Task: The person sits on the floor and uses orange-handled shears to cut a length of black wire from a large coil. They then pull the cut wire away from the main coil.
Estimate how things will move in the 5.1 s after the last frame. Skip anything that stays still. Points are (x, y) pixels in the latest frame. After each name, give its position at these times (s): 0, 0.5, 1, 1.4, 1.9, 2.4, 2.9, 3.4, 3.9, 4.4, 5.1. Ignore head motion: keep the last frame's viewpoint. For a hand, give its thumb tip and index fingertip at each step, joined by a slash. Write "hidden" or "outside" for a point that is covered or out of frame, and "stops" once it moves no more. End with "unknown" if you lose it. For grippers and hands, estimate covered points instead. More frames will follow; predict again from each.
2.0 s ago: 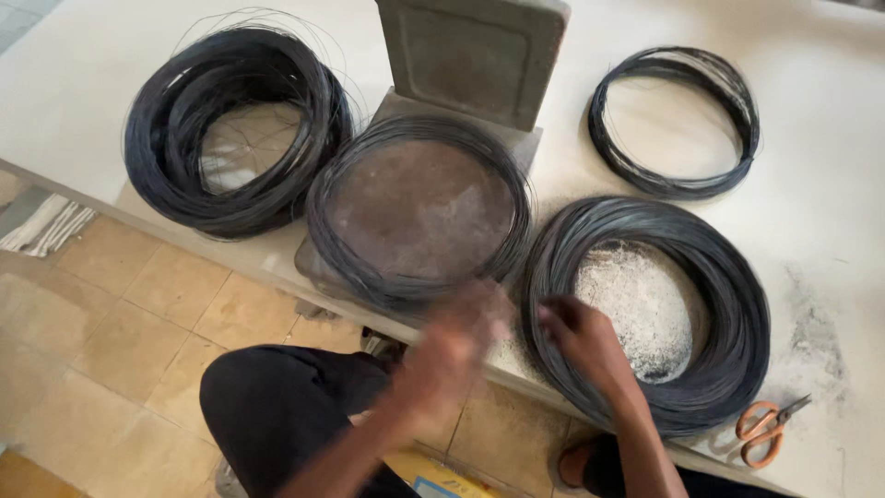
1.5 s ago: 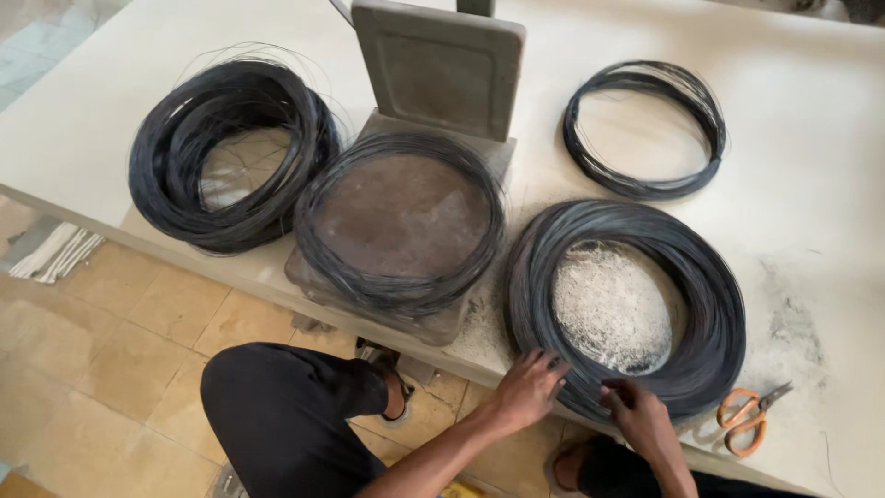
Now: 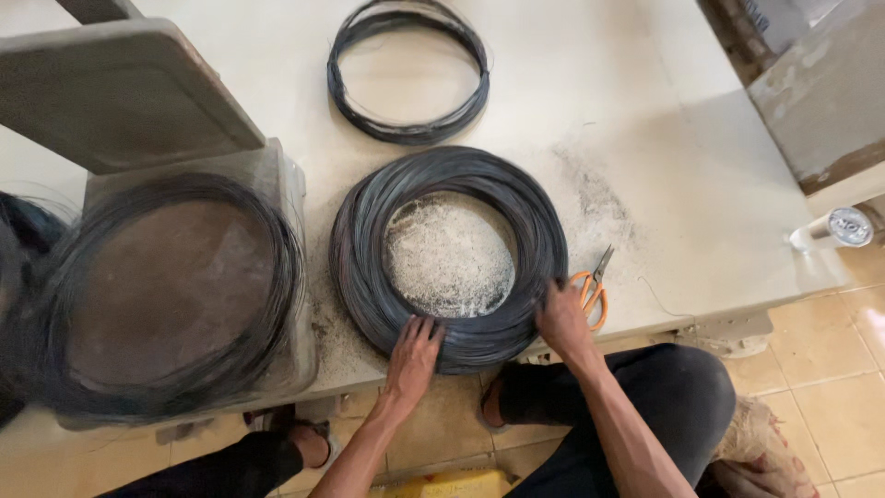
left hand: (435, 345)/(441, 329) (426, 365)/(440, 331) (427, 359)/(443, 334) (430, 353)/(444, 329) (530, 350)/(524, 324) (520, 342)/(522, 335) (514, 343)/(525, 335) (515, 344)/(527, 327) (515, 350)/(524, 327) (546, 382)/(528, 322) (438, 184)/(426, 161)
right hand: (533, 298)/(542, 280) (547, 271)/(564, 264) (570, 259)/(577, 254) (571, 251)/(576, 254) (564, 249)/(565, 256) (565, 251)/(567, 257) (561, 257)/(568, 261) (562, 258)/(570, 264) (556, 277)/(564, 298) (567, 267)/(565, 254) (560, 269)/(565, 257)

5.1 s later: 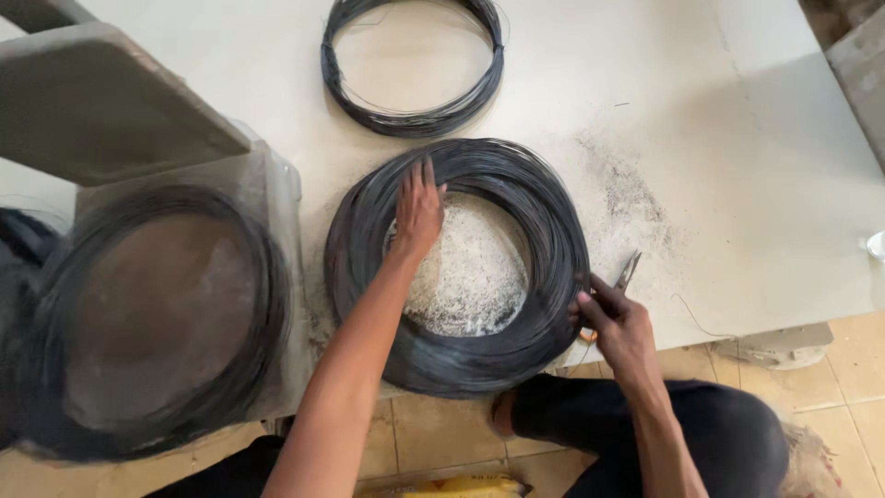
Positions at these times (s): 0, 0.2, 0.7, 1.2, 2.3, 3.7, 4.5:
left hand: (442, 185)/(428, 160) (459, 164)/(448, 144) (438, 159)/(438, 153) (437, 156)/(441, 144) (461, 381)/(460, 355) (493, 380)/(493, 355) (530, 384)/(522, 359)
right hand: (578, 294)/(585, 277) (575, 290)/(579, 271) (579, 284)/(585, 280) (581, 284)/(586, 282) (579, 290)/(611, 268) (548, 333)/(557, 328) (545, 340)/(560, 331)

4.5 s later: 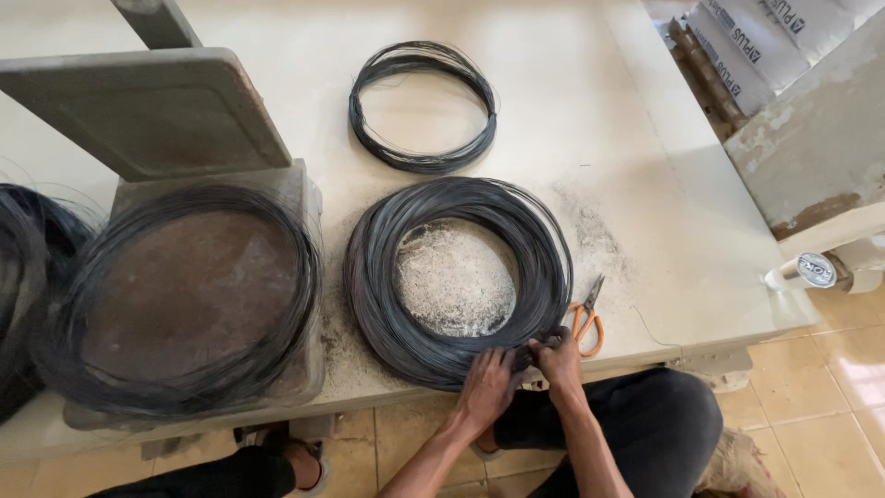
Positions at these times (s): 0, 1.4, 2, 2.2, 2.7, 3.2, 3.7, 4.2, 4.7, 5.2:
left hand: (521, 374)/(515, 353) (495, 380)/(499, 375) (482, 380)/(497, 378) (470, 356)/(485, 358) (480, 380)/(491, 373) (469, 368)/(468, 367) (464, 363)/(460, 361) (463, 362)/(459, 361) (464, 364)/(457, 365) (456, 362)/(451, 363)
right hand: (532, 341)/(544, 334) (527, 346)/(523, 351) (529, 344)/(532, 346) (529, 342)/(534, 344) (533, 339)/(534, 345) (526, 343)/(529, 351) (557, 333)/(556, 341) (550, 333)/(549, 344) (538, 340)/(538, 350) (543, 340)/(547, 347)

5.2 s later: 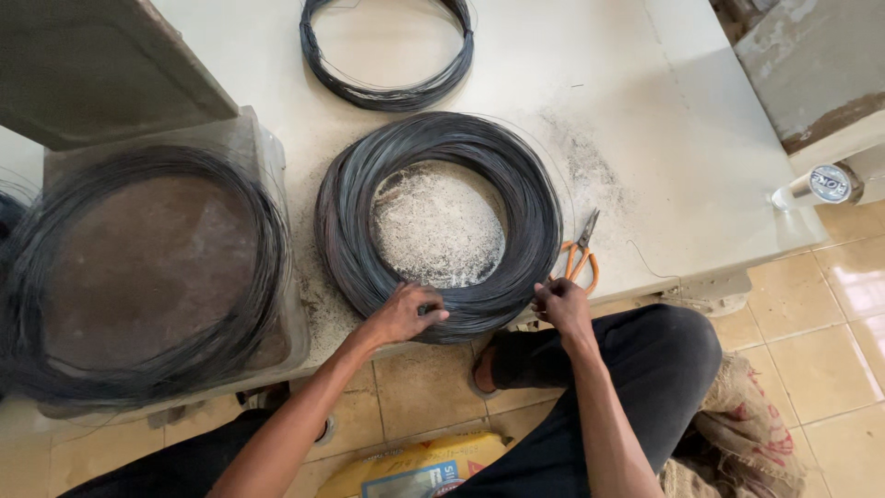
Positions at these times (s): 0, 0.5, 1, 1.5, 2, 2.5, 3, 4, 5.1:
thin bundle of black wire loops: (460, 221) (464, 220) (468, 217) (460, 208) (476, 218) (483, 211) (480, 216) (480, 210) (468, 198)
left hand: (444, 317)/(439, 317) (440, 319)/(438, 313) (430, 285)/(436, 278) (430, 145)/(421, 122) (423, 134)/(425, 127) (433, 122)/(428, 119) (407, 122)/(408, 127) (392, 112)/(392, 124) (394, 149)/(397, 157)
right hand: (535, 285)/(540, 292) (547, 271)/(557, 269) (547, 260)/(549, 258) (542, 279)/(540, 286) (546, 234)/(602, 222) (446, 121)/(439, 93) (412, 113)/(437, 135) (418, 124)/(428, 133) (354, 244)/(372, 229)

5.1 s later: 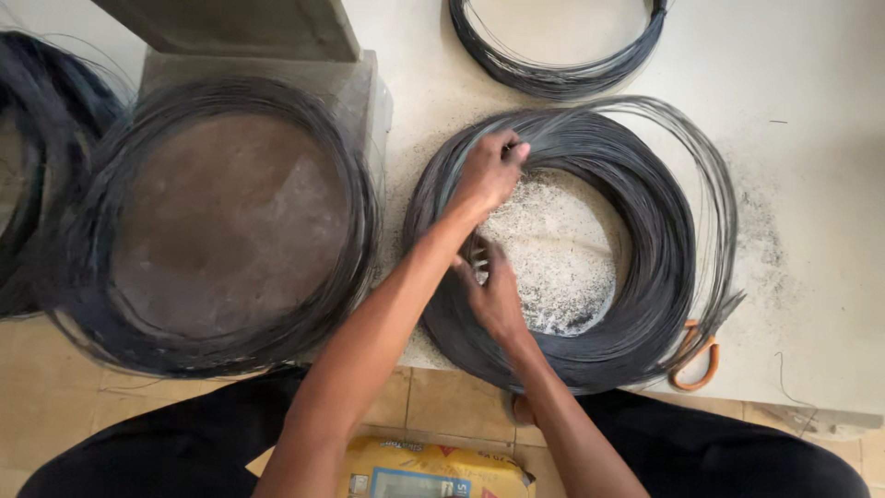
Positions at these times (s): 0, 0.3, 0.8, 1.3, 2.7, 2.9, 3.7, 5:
thin bundle of black wire loops: (603, 242) (596, 243) (589, 253) (616, 250) (609, 260) (612, 260) (659, 258) (617, 283)
left hand: (529, 151)/(528, 159) (529, 144)/(524, 151) (457, 260)/(460, 222) (480, 295)/(504, 253) (504, 324)/(503, 303) (507, 334)/(530, 300) (523, 264)/(522, 240) (504, 315)/(511, 301)
right hand: (448, 256)/(471, 237) (468, 266)/(472, 265) (464, 282)/(459, 294) (468, 298)/(474, 311) (495, 315)/(496, 336) (500, 327)/(500, 353) (538, 231)/(531, 271) (626, 383)/(591, 347)

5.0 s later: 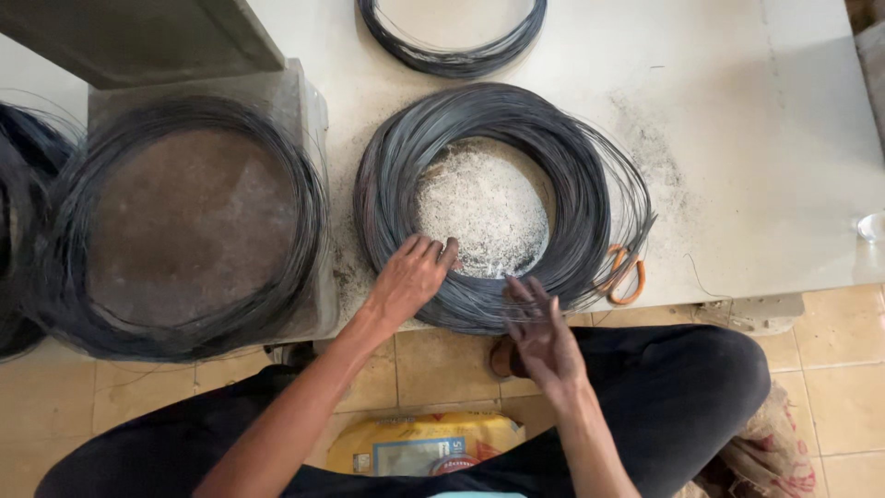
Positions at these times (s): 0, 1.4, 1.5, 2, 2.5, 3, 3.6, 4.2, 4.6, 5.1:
thin bundle of black wire loops: (532, 214) (533, 205) (535, 201) (534, 208) (529, 207) (528, 212) (558, 197) (551, 192) (540, 205) (556, 200)
left hand: (447, 260)/(450, 248) (488, 308)/(492, 302) (499, 299)/(495, 297) (507, 310)/(505, 307) (495, 311)/(506, 304) (513, 322)/(513, 296) (572, 274)/(545, 264) (527, 320)/(538, 308) (503, 269)/(464, 244) (481, 113)/(431, 72)
right hand: (554, 294)/(527, 277) (572, 274)/(575, 272) (574, 307)/(585, 309) (565, 272)/(546, 257) (627, 244)/(606, 261) (609, 257)/(606, 266) (593, 293)/(563, 265) (693, 221)/(657, 248) (682, 223)/(649, 260) (678, 246)/(654, 288)

